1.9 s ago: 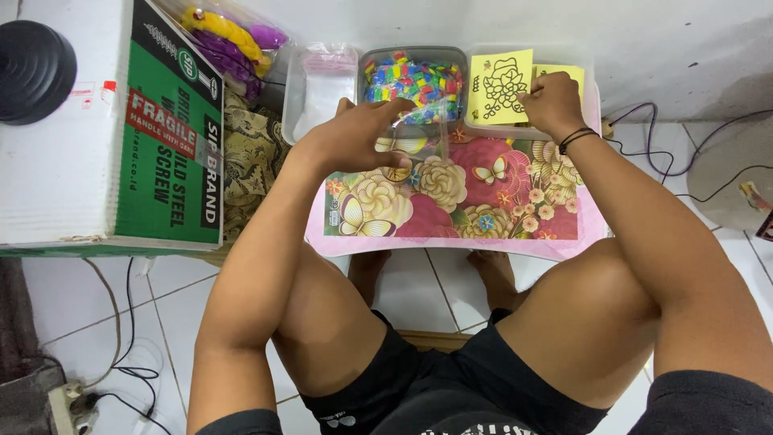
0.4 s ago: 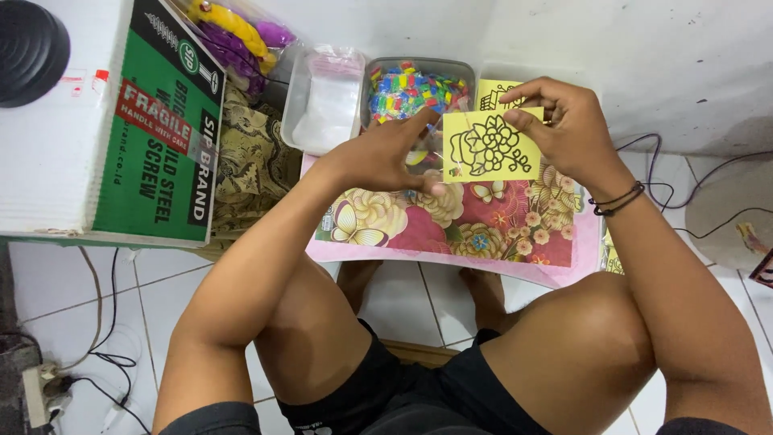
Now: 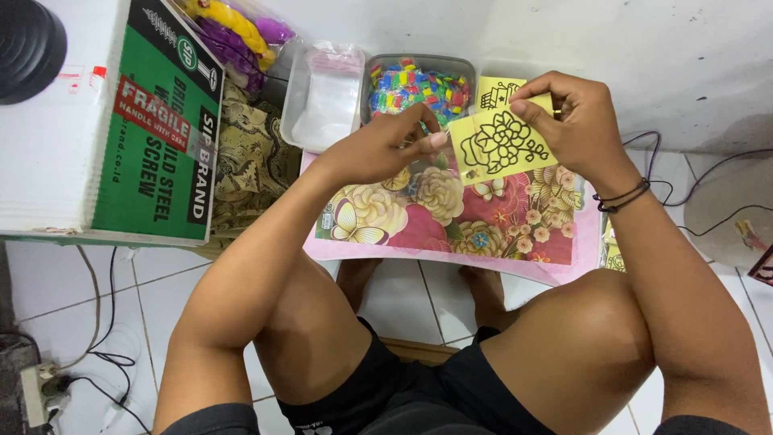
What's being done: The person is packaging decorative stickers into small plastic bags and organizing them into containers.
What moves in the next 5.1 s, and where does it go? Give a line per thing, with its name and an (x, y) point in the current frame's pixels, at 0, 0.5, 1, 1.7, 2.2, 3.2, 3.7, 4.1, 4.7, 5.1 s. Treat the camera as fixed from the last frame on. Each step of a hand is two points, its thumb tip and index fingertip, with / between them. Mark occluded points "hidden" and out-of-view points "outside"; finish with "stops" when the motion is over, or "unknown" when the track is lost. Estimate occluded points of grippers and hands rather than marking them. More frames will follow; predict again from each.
yellow flower sticker card: (502, 143) (508, 134) (490, 151) (469, 135) (462, 145) (461, 145) (454, 155) (444, 154) (429, 153) (423, 151)
small clear plastic bag: (440, 164) (440, 161) (461, 168) (467, 137) (467, 135) (466, 135) (463, 141) (455, 140) (438, 139) (433, 136)
left hand: (443, 139)/(433, 136) (431, 143)/(434, 127) (449, 160)/(450, 155) (444, 143)/(443, 131) (445, 138)/(441, 125) (442, 138)/(439, 120) (448, 134)/(442, 120) (444, 148)/(445, 119) (410, 158)/(408, 139) (399, 144)/(410, 122)
right hand: (513, 106)/(515, 103) (527, 91)/(526, 91) (494, 122)/(499, 98) (500, 117)/(498, 96) (497, 125)/(491, 94) (499, 126)/(494, 87) (490, 142)/(490, 82) (482, 138)/(483, 78) (469, 140)/(471, 67) (467, 135)/(472, 62)

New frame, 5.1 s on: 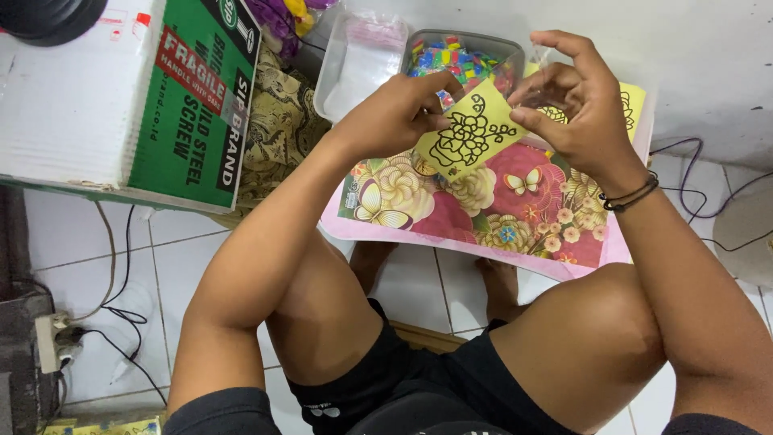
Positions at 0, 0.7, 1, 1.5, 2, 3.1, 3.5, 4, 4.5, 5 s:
yellow flower sticker card: (467, 130) (464, 125) (429, 90) (398, 64) (377, 81) (390, 104) (429, 124) (450, 141) (461, 131) (459, 146)
small clear plastic bag: (481, 116) (479, 112) (448, 80) (412, 51) (392, 66) (412, 92) (452, 114) (474, 135) (483, 125) (481, 140)
strip of small multicolored packets: hidden hidden hidden hidden hidden (497, 73) (526, 89) (507, 117) (484, 124) (474, 142)
left hand: (442, 121)/(457, 98) (449, 127)/(449, 97) (413, 98)/(415, 64) (387, 70)/(372, 42) (366, 89)/(353, 61) (378, 117)/(374, 87) (417, 124)/(415, 99) (439, 143)/(432, 133) (457, 126)/(462, 118) (450, 139)/(464, 124)
right hand: (517, 118)/(536, 37) (538, 92)/(551, 33) (619, 52)/(653, 2) (539, 105)/(537, 70) (460, 101)/(468, 90) (505, 68)/(504, 61) (542, 92)/(543, 61) (522, 118)/(532, 104) (501, 122)/(528, 103) (490, 144)/(497, 130)

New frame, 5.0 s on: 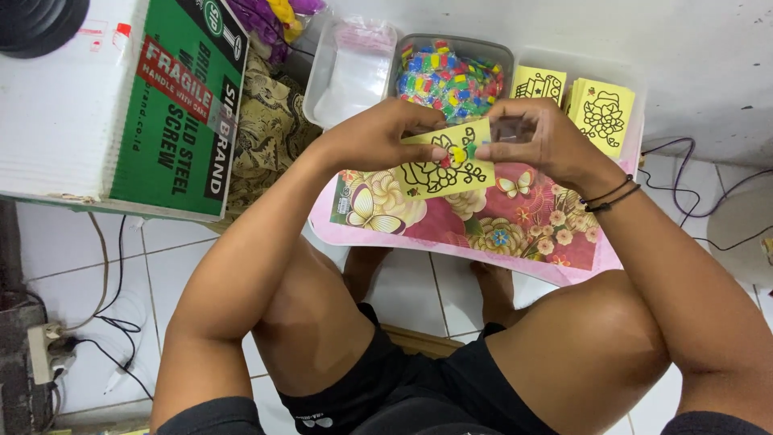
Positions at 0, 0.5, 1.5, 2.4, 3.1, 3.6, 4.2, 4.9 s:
yellow flower sticker card: (447, 160) (449, 158) (457, 140) (470, 123) (477, 116) (475, 118) (465, 109) (457, 115)
small clear plastic bag: (469, 153) (473, 154) (481, 137) (496, 128) (501, 121) (500, 123) (490, 113) (481, 119)
strip of small multicolored packets: (461, 155) (461, 167) (468, 159) (468, 147) (469, 136) (462, 140) (447, 130) (440, 138)
left hand: (437, 153)/(452, 137) (436, 157)/(452, 137) (441, 130)/(445, 97) (439, 145)/(447, 128) (444, 143)/(453, 124) (443, 141)/(453, 122) (432, 125)/(436, 109) (425, 132)/(434, 116)
right hand: (478, 157)/(485, 143) (482, 163)/(483, 154) (498, 153)/(498, 139) (497, 139)/(498, 129) (497, 130)/(494, 115) (497, 137)/(498, 128) (490, 125)/(491, 116) (481, 139)/(480, 108)

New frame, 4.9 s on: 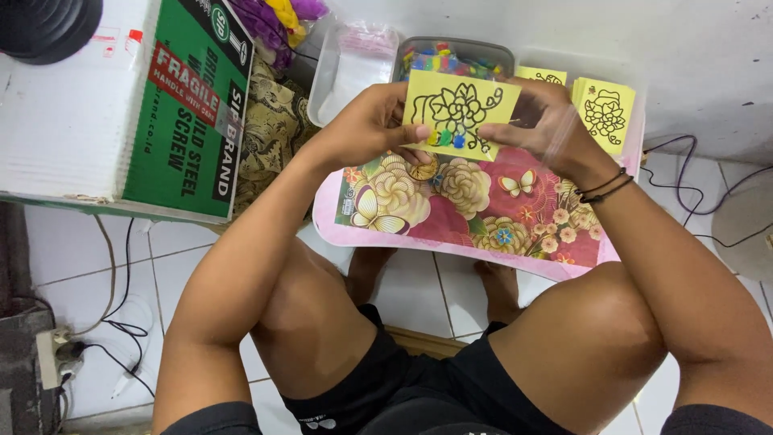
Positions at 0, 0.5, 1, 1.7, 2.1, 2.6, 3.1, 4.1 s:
yellow flower sticker card: (459, 115) (464, 117) (461, 115) (421, 73) (404, 58) (388, 46) (387, 51) (390, 60)
small clear plastic bag: (483, 118) (486, 121) (484, 120) (444, 73) (426, 55) (408, 44) (404, 51) (408, 60)
strip of small multicolored packets: (442, 138) (447, 140) (444, 139) (413, 99) (400, 87) (387, 73) (384, 70) (384, 81)
left hand: (428, 132)/(436, 116) (431, 136)/(440, 120) (432, 132)/(438, 113) (402, 95)/(401, 75) (384, 84)/(386, 64) (371, 71)/(369, 45) (370, 69)/(365, 53) (374, 77)/(366, 62)
right hand: (483, 139)/(481, 108) (477, 138)/(483, 102) (474, 135)/(481, 114) (539, 61)/(509, 98) (510, 111)/(496, 100) (438, 122)/(442, 110) (427, 159)/(425, 160) (439, 162)/(436, 167)

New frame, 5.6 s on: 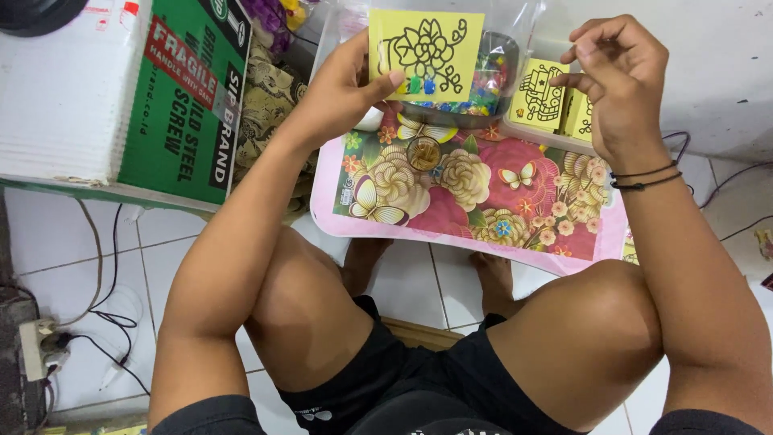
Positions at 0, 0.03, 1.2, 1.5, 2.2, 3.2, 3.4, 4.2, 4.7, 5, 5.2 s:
yellow flower sticker card: (424, 56) (425, 56) (524, 102) (521, 105) (495, 113) (490, 111) (489, 113) (485, 110) (479, 107) stops
small clear plastic bag: (449, 58) (451, 59) (554, 101) (552, 103) (526, 112) (518, 112) (517, 113) (516, 108) (512, 106) stops
strip of small multicolored packets: (412, 86) (413, 86) (505, 135) (502, 140) (479, 147) (474, 141) (474, 142) (470, 138) (464, 135) stops
thin wooden stick: (568, 73) (565, 72) (564, 77) (558, 79) (506, 96) (493, 91) (491, 92) hidden hidden hidden hidden
left hand: (398, 78)/(403, 46) (399, 79)/(405, 46) (491, 117)/(498, 110) (491, 98)/(484, 124) (466, 111)/(459, 129) (466, 101)/(456, 124) (464, 104)/(452, 126) (465, 97)/(438, 124) (463, 94)/(442, 121) (462, 97)/(443, 123) (461, 98)/(434, 122)
right hand: (581, 44)/(585, 42) (578, 47)/(580, 44) (556, 91)/(565, 78) (554, 92)/(560, 81) (513, 106)/(517, 91) (540, 102)/(504, 96) (540, 105)/(504, 97) (541, 104)/(544, 81) (533, 108)/(543, 90) (526, 119)/(528, 68) (526, 119)/(526, 75)

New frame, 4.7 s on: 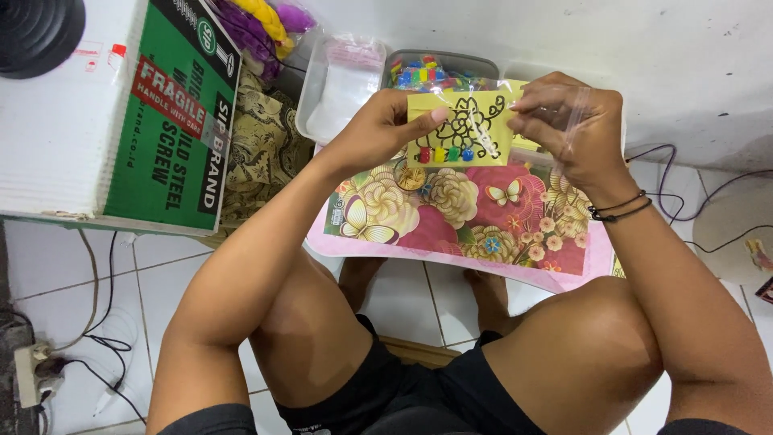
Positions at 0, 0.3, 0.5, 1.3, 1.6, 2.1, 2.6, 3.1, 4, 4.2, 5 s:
yellow flower sticker card: (459, 128) (460, 130) (458, 133) (466, 138) (472, 136) (489, 125) (476, 115) (483, 157) (497, 141) (500, 138) (489, 119)
small clear plastic bag: (490, 127) (489, 128) (487, 129) (493, 141) (500, 141) (518, 117) (501, 104) (494, 138) (502, 122) (504, 120) (491, 114)
strip of small multicolored packets: (446, 155) (447, 158) (443, 160) (449, 162) (454, 158) (474, 151) (472, 145) (496, 179) (514, 159) (520, 152) (506, 128)
left hand: (442, 117)/(424, 142) (441, 119)/(425, 144) (440, 121)/(416, 143) (438, 117)/(435, 142) (448, 112)/(439, 139) (465, 119)/(446, 144) (452, 115)/(449, 136) (445, 125)/(445, 88) (467, 104)/(461, 43) (469, 105)/(453, 101) (445, 95)/(460, 85)
right hand: (511, 127)/(519, 111) (504, 139)/(503, 90) (504, 139)/(502, 97) (517, 116)/(485, 110) (525, 126)/(489, 114) (567, 98)/(572, 81) (530, 125)/(599, 28) (520, 146)/(543, 50) (545, 125)/(574, 51) (544, 117)/(562, 70) (534, 107)/(528, 92)

